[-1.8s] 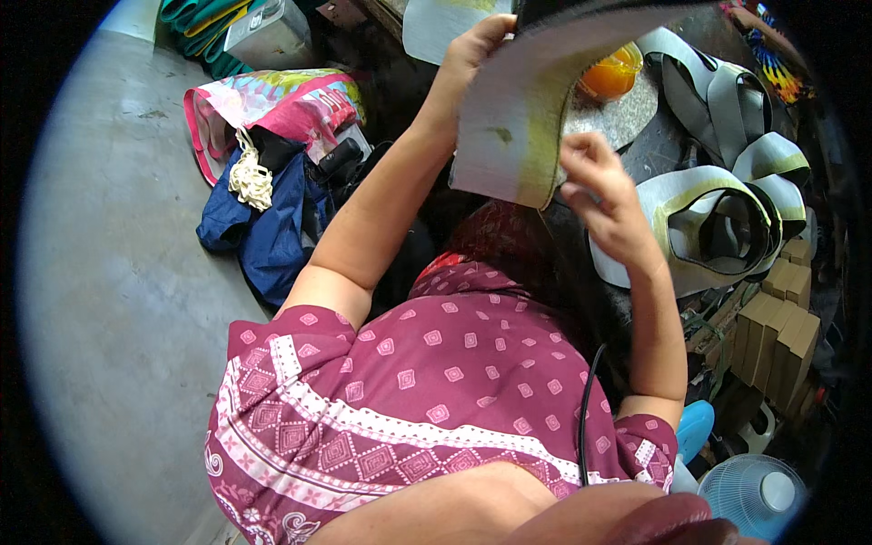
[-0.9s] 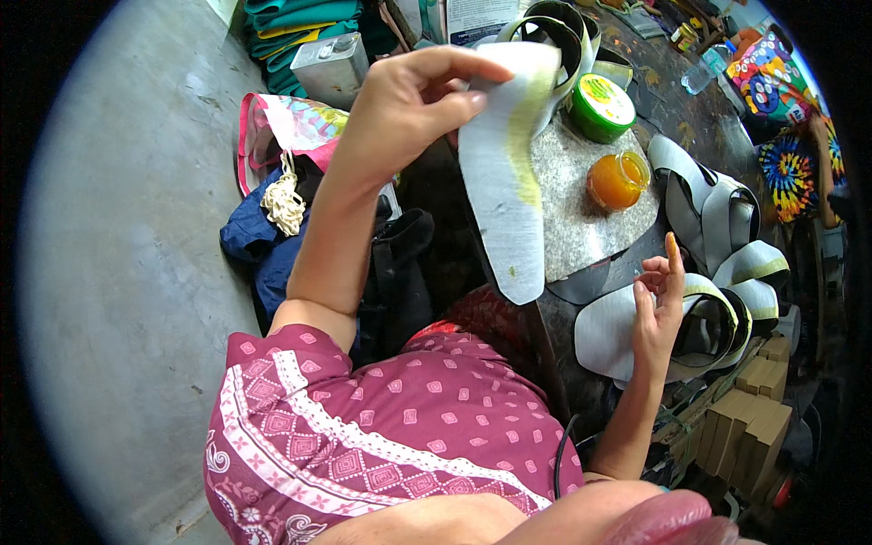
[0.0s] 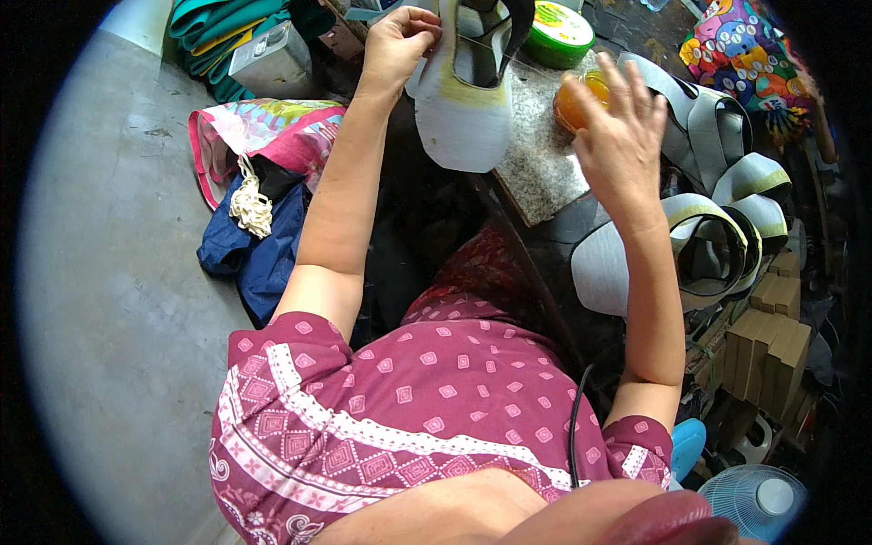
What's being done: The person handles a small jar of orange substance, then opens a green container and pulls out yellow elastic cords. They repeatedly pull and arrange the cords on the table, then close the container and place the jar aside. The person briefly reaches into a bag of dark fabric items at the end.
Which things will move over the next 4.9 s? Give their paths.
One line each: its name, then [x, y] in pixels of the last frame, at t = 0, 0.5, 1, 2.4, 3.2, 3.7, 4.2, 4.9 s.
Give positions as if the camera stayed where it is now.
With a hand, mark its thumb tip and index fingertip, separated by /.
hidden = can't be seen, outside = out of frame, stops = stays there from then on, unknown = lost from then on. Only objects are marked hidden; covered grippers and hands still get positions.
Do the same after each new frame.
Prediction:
glass jar of orange glue: [576, 102] [576, 102] [576, 102] [576, 102] [604, 139] stops
green lidded tub: [556, 34] [556, 34] [552, 34] [609, 25] stops
gray shoe upper: [466, 89] [486, 86] [425, 47] [507, 53] [599, 26] [608, 20] [593, 31] [565, 32]
left hand: [431, 34]/[437, 21] [458, 18]/[465, 8] outside outside outside outside outside outside
right hand: [590, 128]/[575, 88] [644, 108]/[685, 65] [553, 49]/outside [664, 47]/[705, 29] [589, 161]/[664, 123] [587, 161]/[657, 122] stops

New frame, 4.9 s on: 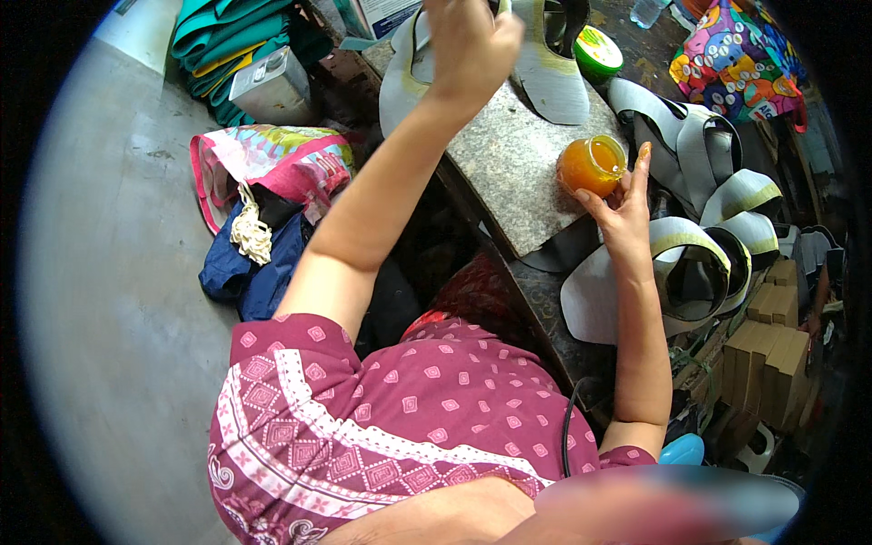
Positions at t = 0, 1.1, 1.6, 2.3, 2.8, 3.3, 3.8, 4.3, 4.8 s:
glass jar of orange glue: [591, 166] [565, 162] [555, 170] [561, 179] stops
curled gray shoe upper: [707, 153] [707, 153] [707, 153] [707, 153] [707, 153] [681, 143] [701, 145] stops
left hand: [501, 20]/outside [552, 198]/[550, 128] [543, 209]/[540, 135] [535, 148]/[534, 110] [530, 144]/[536, 128] [543, 150]/[541, 134] [540, 146]/[541, 135] [532, 145]/[533, 140] [531, 147]/[532, 143]
right hand: [577, 189]/[643, 145] [560, 210]/[597, 154] [593, 192]/[591, 160] [627, 181]/[628, 118] [746, 98]/[779, 92] [692, 141]/[708, 92] [741, 92]/[745, 68] [622, 43]/[614, 17] [641, 191]/[611, 131]

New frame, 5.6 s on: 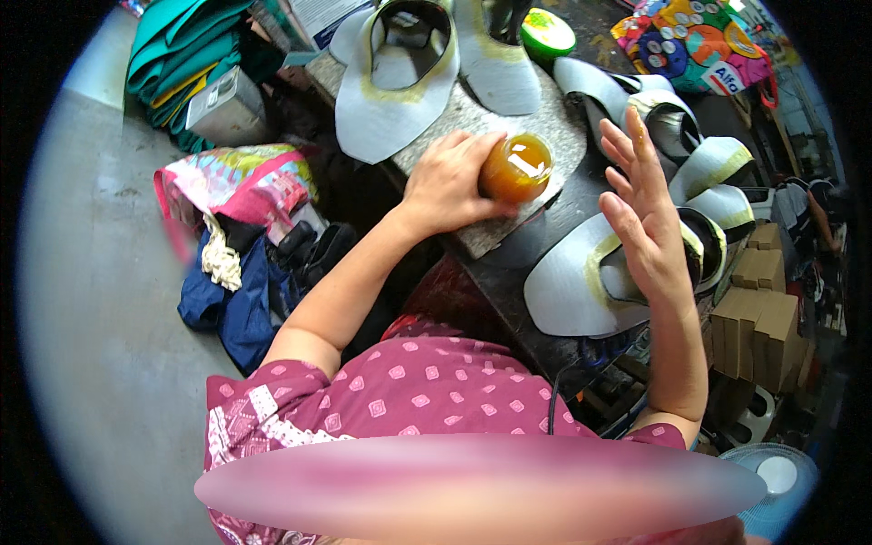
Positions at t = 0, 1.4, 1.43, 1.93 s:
left hand: [509, 212]/[500, 133] [523, 200]/[492, 117] [521, 201]/[488, 112] [494, 92]/[515, 66]
right hand: [603, 195]/[627, 112] [549, 212]/[567, 162] [552, 214]/[571, 162] [537, 232]/[589, 168]

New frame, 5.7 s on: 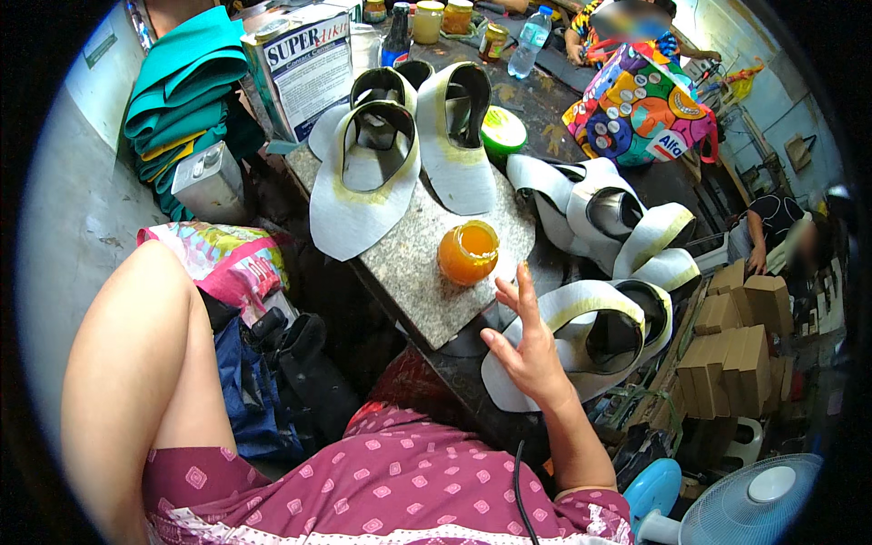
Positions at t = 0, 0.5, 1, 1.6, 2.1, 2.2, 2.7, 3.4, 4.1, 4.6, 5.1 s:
right hand: [485, 336]/[526, 263] [487, 342]/[526, 270] [495, 343]/[527, 275] [499, 276]/[539, 227] [495, 285]/[534, 229] [497, 283]/[534, 229] [494, 288]/[537, 229] [488, 295]/[534, 234] [754, 407]/[788, 333] unknown

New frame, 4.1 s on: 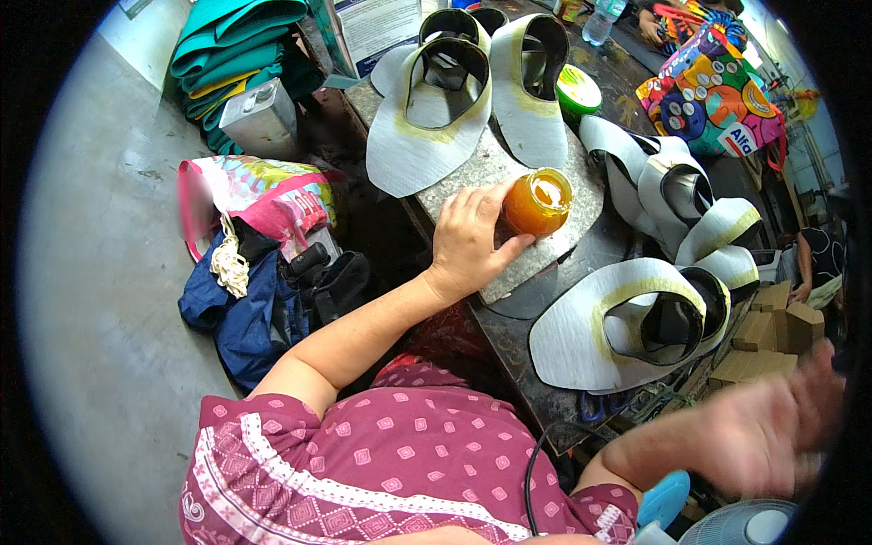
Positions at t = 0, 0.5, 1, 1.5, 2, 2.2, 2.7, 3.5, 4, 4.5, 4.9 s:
green lidded tub: [578, 93] [578, 93] [578, 93] [578, 93] [578, 93] [578, 93] [578, 93] [571, 87] [585, 102] [587, 105] [590, 109]

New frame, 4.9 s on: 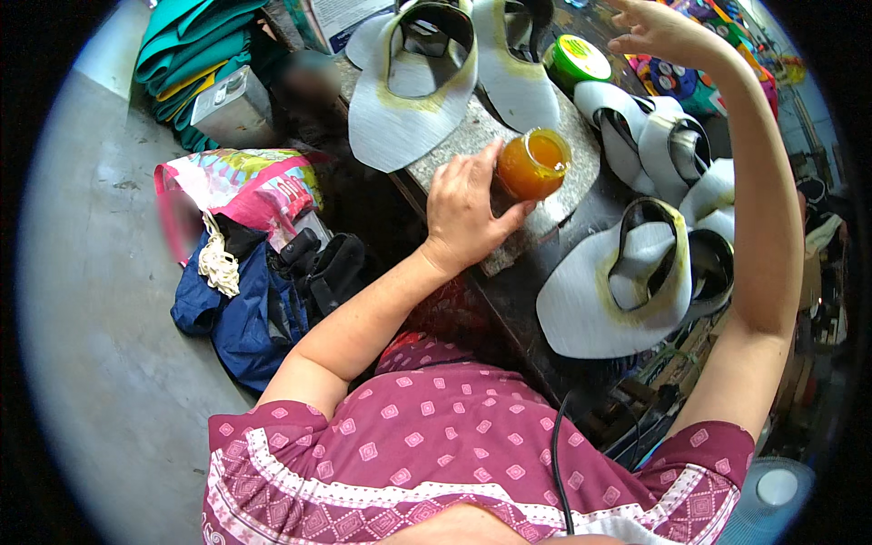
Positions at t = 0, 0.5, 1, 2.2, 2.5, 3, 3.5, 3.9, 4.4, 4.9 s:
gray shoe upper with black lining: [610, 283] [610, 283] [632, 278] [642, 252] [650, 232] [671, 194] [627, 214] [664, 250] [658, 230] [663, 188]
nested stack of gray shoe uppers: [708, 272] [708, 272] [708, 272] [708, 272] [705, 283] [678, 279] [679, 280] [712, 282] [711, 277] [708, 222]
left hand: [529, 206]/[498, 137] [526, 194]/[485, 120] [590, 357]/[650, 290] [605, 326]/[661, 281] [611, 287]/[665, 237] [627, 222]/[643, 191] [577, 150]/[641, 176] [629, 330]/[683, 271] [631, 305]/[681, 245] [655, 256]/[693, 197]
right hand: [621, 55]/outside [737, 278]/[790, 235] [707, 327]/[747, 329] [694, 318]/[742, 334] [689, 310]/[728, 315] [686, 320]/[727, 320] [677, 313]/[721, 314] [684, 314]/[727, 317] [730, 280]/[730, 272] [740, 217]/[726, 198]

